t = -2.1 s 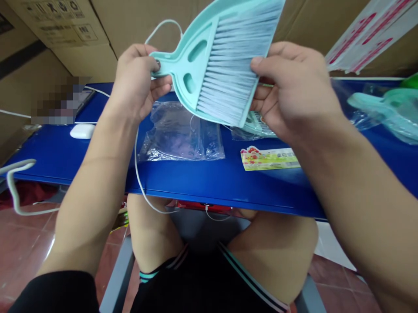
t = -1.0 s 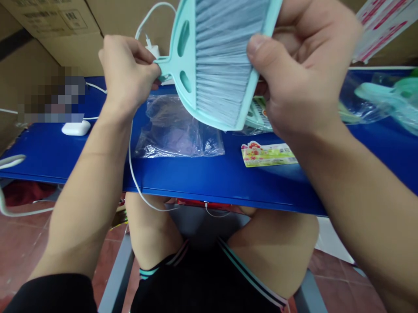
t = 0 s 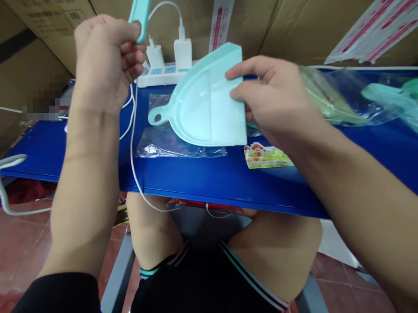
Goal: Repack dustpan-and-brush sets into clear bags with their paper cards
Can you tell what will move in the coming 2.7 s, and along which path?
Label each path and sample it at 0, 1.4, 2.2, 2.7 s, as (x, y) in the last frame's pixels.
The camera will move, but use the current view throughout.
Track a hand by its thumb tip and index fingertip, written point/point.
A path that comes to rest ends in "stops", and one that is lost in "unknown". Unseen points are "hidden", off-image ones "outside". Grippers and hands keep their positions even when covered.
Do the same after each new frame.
mint hand brush with blue bristles: (140, 13) outside outside outside
mint dustpan: (206, 104) (173, 130) (184, 131) (181, 132)
left hand: (137, 34)/(121, 40) (134, 25)/(126, 27) (137, 22)/(128, 26) (139, 14)/(142, 19)
right hand: (228, 97)/(224, 78) (191, 132)/(182, 118) (186, 149)/(187, 139) (190, 248)/(198, 248)

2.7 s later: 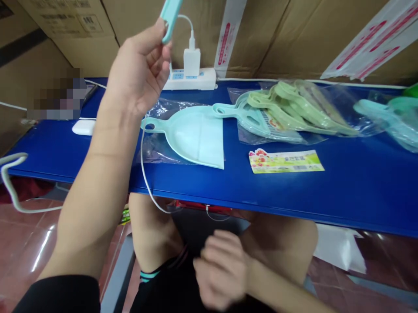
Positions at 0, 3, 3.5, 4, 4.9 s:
mint hand brush with blue bristles: (171, 13) (199, 34) (196, 37) (212, 68) (255, 45)
left hand: (161, 26)/(165, 31) (114, 17)/(130, 36) outside/(133, 35) outside/(150, 29) (242, 74)/(232, 67)
right hand: (195, 250)/(202, 250) (198, 197)/(205, 193) (166, 248)/(174, 242) (194, 100)/(220, 20) (300, 29)/(276, 57)

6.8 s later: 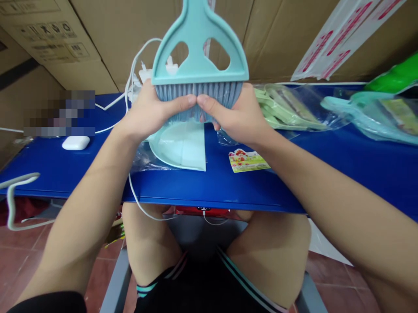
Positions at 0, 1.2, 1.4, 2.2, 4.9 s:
mint hand brush with blue bristles: (199, 76) (208, 63) (208, 64) stops
left hand: (202, 94)/(194, 82) (194, 106)/(188, 98) (197, 106)/(193, 92) (201, 107)/(193, 97) (204, 111)/(195, 98)
right hand: (191, 99)/(200, 113) (195, 103)/(199, 91) (195, 111)/(202, 90) (196, 105)/(203, 94) unknown

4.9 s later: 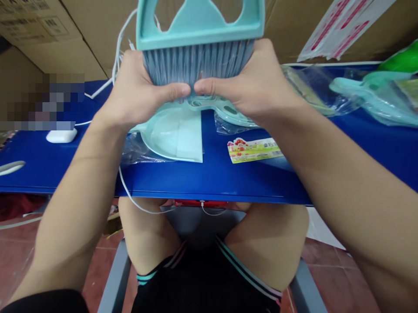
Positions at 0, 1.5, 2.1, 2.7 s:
mint hand brush with blue bristles: (199, 35) (193, 9) (179, 14) (181, 23)
left hand: (197, 93)/(186, 79) (178, 64)/(171, 68) (159, 49)/(161, 46) (142, 43)/(157, 47)

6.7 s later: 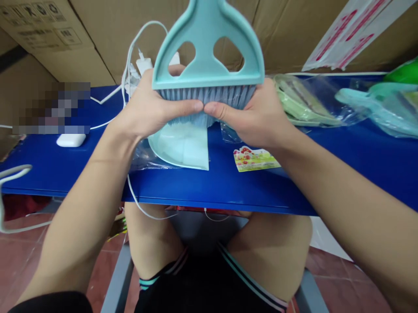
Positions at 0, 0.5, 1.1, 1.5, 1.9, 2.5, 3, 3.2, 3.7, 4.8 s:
mint hand brush with blue bristles: (208, 79) (208, 85) (208, 88) (208, 90) (209, 90) (208, 88) (208, 85) (209, 86) (208, 89) (204, 75)
left hand: (209, 114)/(203, 87) (203, 116)/(191, 97) (204, 112)/(194, 98) (208, 114)/(195, 100) (209, 115)/(195, 103) (205, 114)/(196, 104) (205, 114)/(202, 96) (204, 113)/(202, 94) (203, 118)/(204, 98) (168, 13)/(213, 83)
right hand: (196, 110)/(197, 96) (200, 122)/(203, 106) (202, 116)/(206, 101) (199, 123)/(205, 107) (200, 122)/(205, 108) (202, 123)/(203, 110) (203, 120)/(199, 102) (199, 123)/(197, 104) (199, 126)/(201, 114) (255, 4)/(198, 121)

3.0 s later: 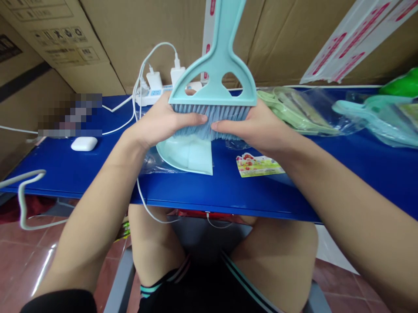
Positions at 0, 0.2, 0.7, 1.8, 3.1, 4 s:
mint hand brush with blue bristles: (213, 97) (213, 98) (213, 101) (209, 89) (234, 70) (215, 58)
left hand: (210, 122)/(207, 107) (209, 121)/(207, 105) (208, 126)/(209, 109) (181, 41)/(217, 95) (206, 99)/(205, 98) (195, 90)/(191, 82)
right hand: (208, 128)/(204, 112) (205, 130)/(202, 113) (205, 133)/(206, 122) (253, 35)/(203, 128) (292, 13)/(225, 99) (246, 53)/(241, 89)

